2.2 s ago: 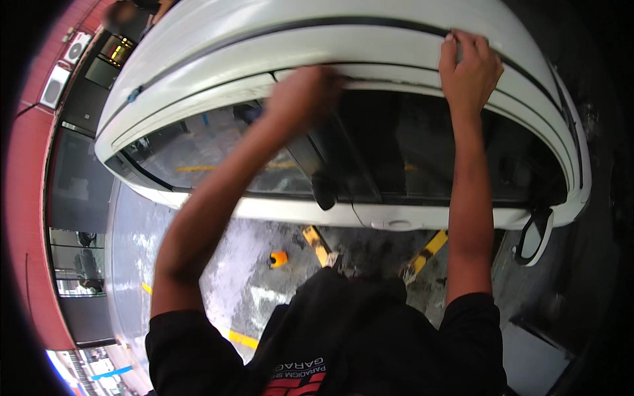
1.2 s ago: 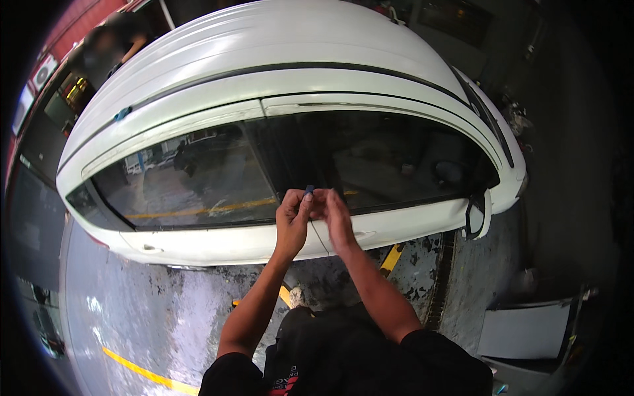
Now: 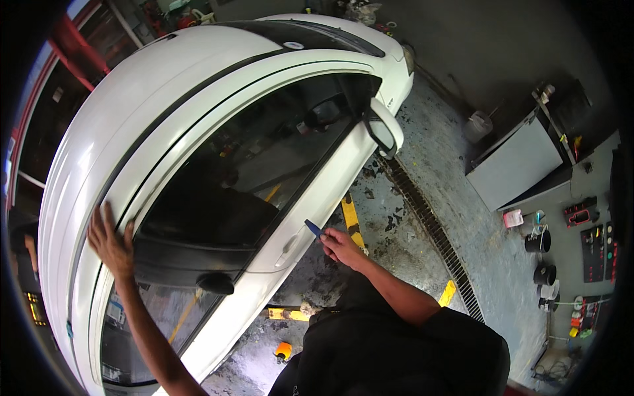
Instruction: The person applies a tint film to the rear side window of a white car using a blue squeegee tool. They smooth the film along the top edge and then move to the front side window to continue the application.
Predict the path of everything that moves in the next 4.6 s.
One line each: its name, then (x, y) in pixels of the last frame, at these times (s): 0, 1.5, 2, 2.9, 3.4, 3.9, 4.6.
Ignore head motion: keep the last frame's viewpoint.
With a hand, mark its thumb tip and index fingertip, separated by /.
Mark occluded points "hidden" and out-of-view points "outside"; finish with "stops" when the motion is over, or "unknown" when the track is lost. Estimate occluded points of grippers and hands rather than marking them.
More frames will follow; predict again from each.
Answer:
blue plastic squeegee tool: (316, 231) (391, 103) (373, 61) (371, 76) stops
right hand: (321, 238)/(320, 244) (393, 104)/(391, 105) (376, 63)/(372, 64) (372, 76)/(371, 77) stops

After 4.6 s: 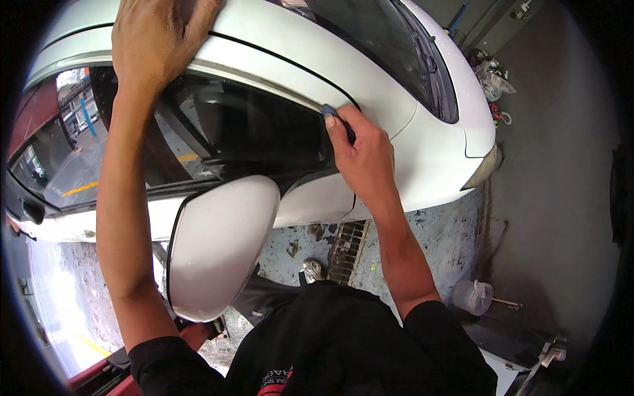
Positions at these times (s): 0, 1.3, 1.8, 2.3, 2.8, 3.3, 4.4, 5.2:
blue plastic squeegee tool: (334, 116) (329, 113) (325, 106) (322, 105) (309, 89) (332, 108) (325, 100) (318, 100)
right hand: (328, 117)/(335, 124) (328, 116)/(334, 125) (326, 109)/(331, 120) (320, 103)/(327, 116) (320, 97)/(325, 113) (329, 111)/(333, 124) (326, 102)/(334, 115) (321, 100)/(333, 110)

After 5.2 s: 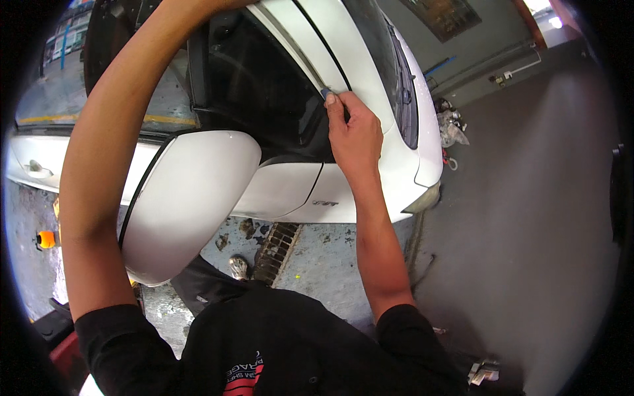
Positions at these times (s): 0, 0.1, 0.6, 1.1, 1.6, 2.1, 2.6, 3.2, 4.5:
blue plastic squeegee tool: (327, 95) (332, 95) (332, 95) (323, 82) (336, 96) (329, 96) (316, 87) (326, 93) (330, 93)
right hand: (332, 95)/(334, 108) (334, 96)/(335, 109) (336, 94)/(334, 108) (328, 88)/(326, 101) (337, 98)/(335, 110) (336, 101)/(331, 112) (316, 88)/(312, 101) (327, 96)/(324, 109) (333, 94)/(329, 111)

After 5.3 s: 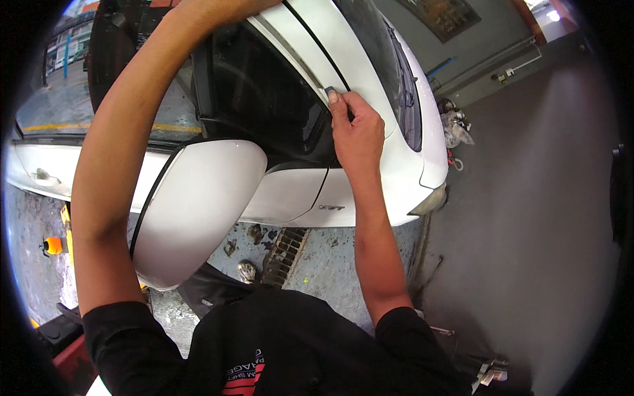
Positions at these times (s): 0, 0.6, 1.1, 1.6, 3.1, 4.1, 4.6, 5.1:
blue plastic squeegee tool: (331, 93) (325, 93) (323, 94) (315, 89) hidden outside outside outside
left hand: outside outside outside outside (104, 59)/(96, 52) outside outside outside
right hand: (333, 94)/(338, 107) (327, 93)/(330, 111) (326, 94)/(329, 107) (317, 94)/(314, 107) (301, 240)/(304, 247) outside (136, 362)/(141, 359) unknown

